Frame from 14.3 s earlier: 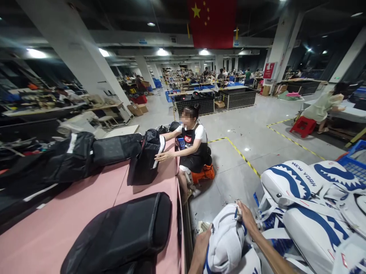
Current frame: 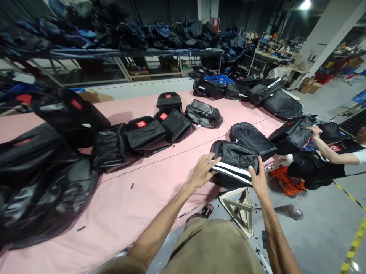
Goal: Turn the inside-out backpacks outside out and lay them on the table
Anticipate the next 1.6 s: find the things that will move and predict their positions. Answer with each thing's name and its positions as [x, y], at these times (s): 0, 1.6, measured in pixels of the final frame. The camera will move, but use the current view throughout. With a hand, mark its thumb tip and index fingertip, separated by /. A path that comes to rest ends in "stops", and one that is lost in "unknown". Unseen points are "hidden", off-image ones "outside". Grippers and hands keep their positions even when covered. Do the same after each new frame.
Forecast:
white backpack with black lining: [234, 164] [268, 210]
right hand: [250, 167]/[258, 158] [292, 222]/[288, 221]

